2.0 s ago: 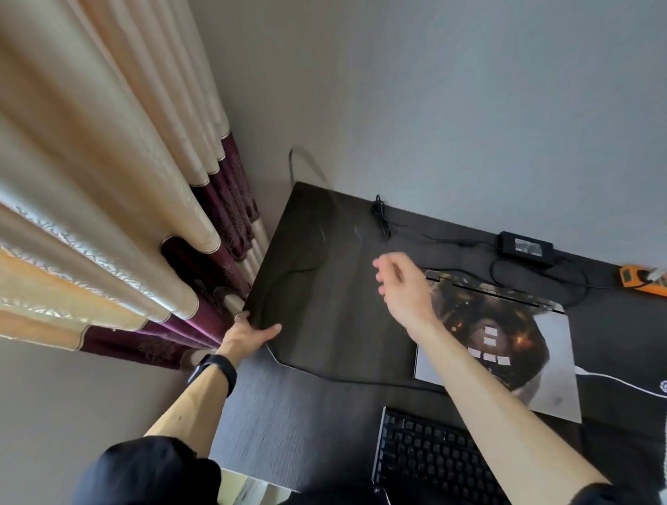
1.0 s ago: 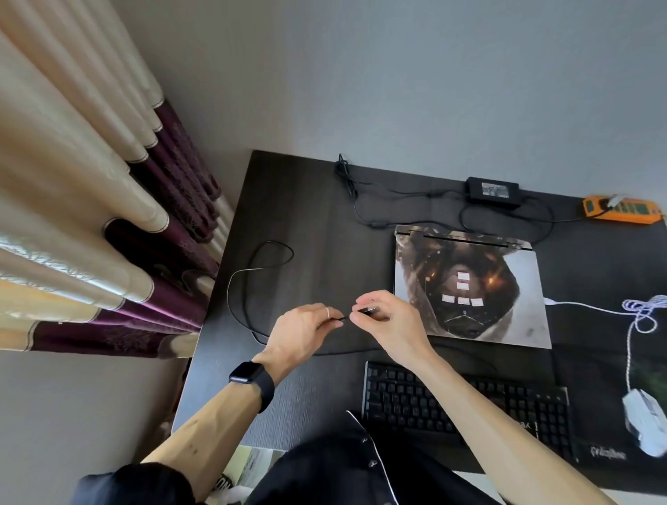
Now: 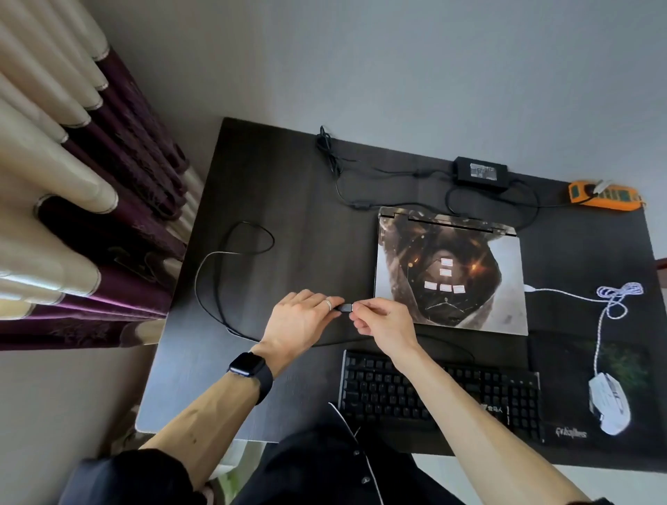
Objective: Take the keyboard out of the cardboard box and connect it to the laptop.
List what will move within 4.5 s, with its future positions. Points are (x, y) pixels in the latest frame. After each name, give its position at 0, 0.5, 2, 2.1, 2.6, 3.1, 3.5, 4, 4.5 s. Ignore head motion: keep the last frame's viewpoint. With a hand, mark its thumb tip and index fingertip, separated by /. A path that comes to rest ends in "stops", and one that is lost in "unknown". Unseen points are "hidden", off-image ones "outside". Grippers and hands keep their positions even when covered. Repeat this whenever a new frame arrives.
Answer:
black keyboard: (412, 394) (412, 394) (412, 394) (412, 394) (412, 394) (428, 393) (434, 391) (438, 391) (475, 420)
black keyboard USB cable: (200, 283) (200, 304) (216, 296) (216, 294) (214, 295) (220, 305) stops
left hand: (337, 309)/(337, 299) (351, 287)/(351, 281) (368, 268)/(365, 265) (369, 269)/(365, 264) (367, 273)/(366, 260) (355, 355)/(349, 333) (363, 399)/(341, 376) (368, 421)/(346, 386) (475, 444)/(465, 402)
right hand: (357, 308)/(352, 310) (371, 288)/(369, 285) (384, 271)/(392, 254) (385, 271)/(392, 254) (384, 271)/(392, 255) (446, 358)/(456, 345) (506, 432)/(543, 421) (515, 447)/(547, 428) outside/(574, 497)

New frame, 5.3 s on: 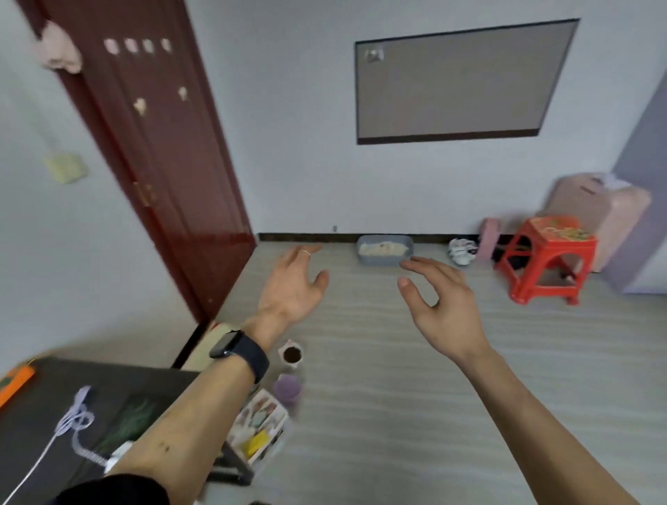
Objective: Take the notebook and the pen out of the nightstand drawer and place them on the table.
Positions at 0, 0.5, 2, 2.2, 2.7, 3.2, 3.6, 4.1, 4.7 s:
left hand: (325, 271)/(317, 246) (492, 171)/(496, 149) outside outside outside outside outside outside outside
right hand: (400, 283)/(399, 269) (588, 182)/(586, 177) outside outside outside outside outside outside outside

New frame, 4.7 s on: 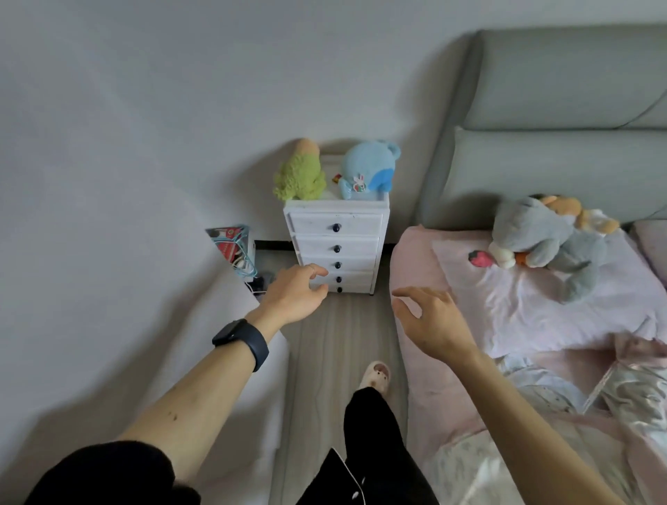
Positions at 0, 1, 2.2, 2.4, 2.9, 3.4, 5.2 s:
white nightstand drawer: (337, 225) (337, 225) (335, 249) (332, 248) (333, 231) (333, 231) (337, 236)
blue-purple illustrated notebook: hidden hidden (318, 236) (318, 236) (318, 236) (322, 241) (296, 324)
black pen: hidden hidden (353, 228) (353, 228) (353, 228) (358, 241) (327, 274)
left hand: (326, 285)/(329, 272) (325, 226)/(322, 229) (333, 266)/(334, 273) (334, 267)/(335, 271) (315, 231)/(315, 237) (312, 244)/(297, 241) (286, 339)/(280, 346)
right hand: (397, 300)/(392, 294) (363, 200)/(366, 191) (357, 209)/(366, 194) (356, 219)/(364, 198) (351, 239)/(355, 229) (358, 237)/(366, 237) (326, 269)/(326, 272)

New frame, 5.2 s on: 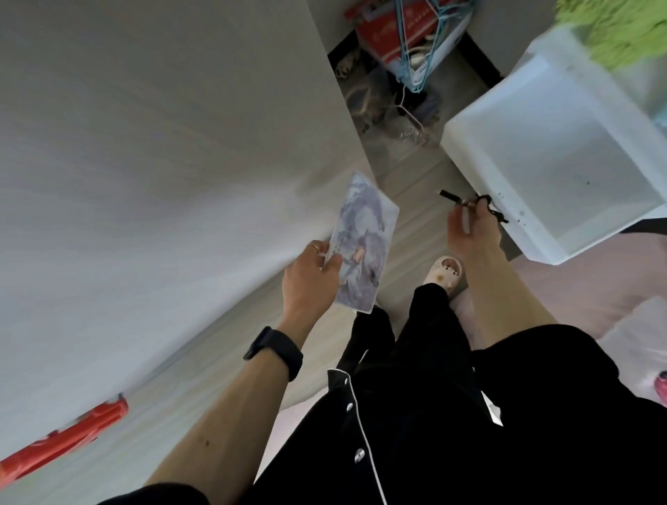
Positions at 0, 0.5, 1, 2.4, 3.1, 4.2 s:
white nightstand drawer: (547, 172) (561, 161) (578, 148) hidden hidden hidden
blue-purple illustrated notebook: (362, 245) (394, 241) (367, 276) outside outside outside
black pen: (469, 205) (485, 211) (504, 218) outside outside outside
left hand: (335, 253)/(327, 247) (370, 248)/(362, 242) (341, 288)/(335, 281) outside outside outside

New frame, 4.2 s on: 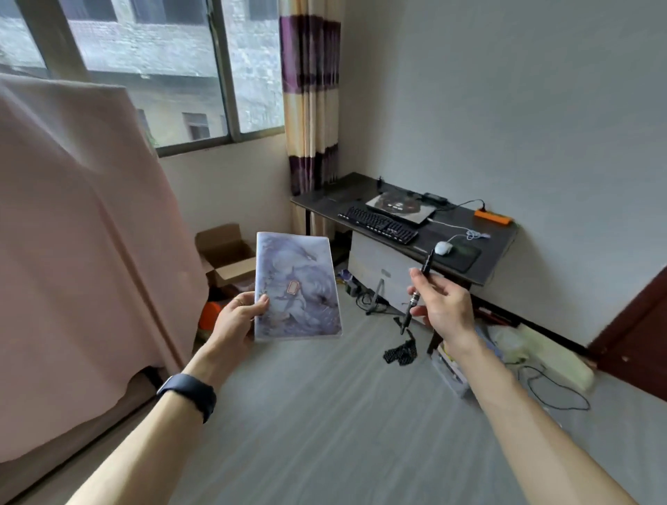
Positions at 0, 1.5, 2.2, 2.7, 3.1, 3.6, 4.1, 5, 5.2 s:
black keyboard USB cable: hidden (325, 197) (325, 197) (329, 202) (340, 199) (360, 186) (351, 187) stops
blue-purple illustrated notebook: (297, 286) (310, 199) (311, 212) stops
black pen: (418, 292) (339, 198) (330, 209) stops
left hand: (269, 299)/(270, 299) (303, 187)/(302, 189) (305, 194)/(304, 196) (318, 197)/(323, 195) (330, 189)/(337, 188) (356, 174)/(359, 176) (339, 189)/(345, 187) (302, 200)/(299, 201) (304, 199)/(304, 200)
right hand: (415, 268)/(409, 282) (335, 192)/(338, 194) (334, 202)/(337, 206) (338, 195)/(340, 195) (346, 193)/(348, 196) (355, 188)/(363, 188) (354, 199)/(354, 195) (328, 204)/(332, 208) (329, 204)/(331, 208)

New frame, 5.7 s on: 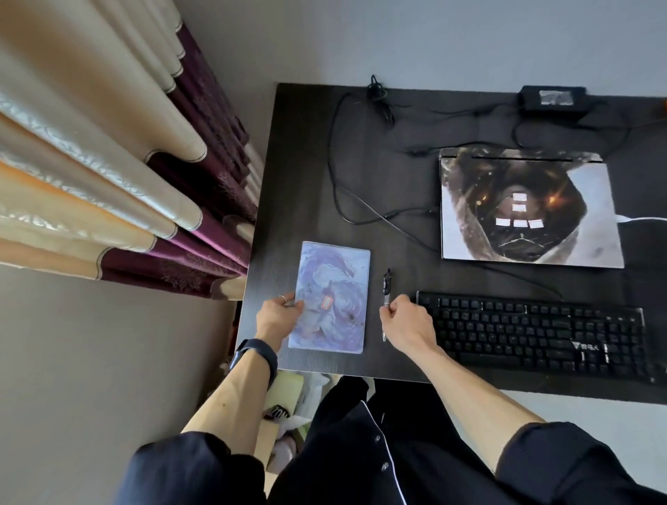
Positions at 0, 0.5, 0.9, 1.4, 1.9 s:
black pen: (386, 302) (375, 300) (371, 284) stops
left hand: (302, 302)/(297, 297) (297, 304)/(292, 298) (298, 293)/(293, 288) (294, 295)/(290, 285) (290, 295)/(286, 274)
right hand: (387, 304)/(394, 312) (375, 304)/(383, 307) (371, 287)/(379, 293) stops

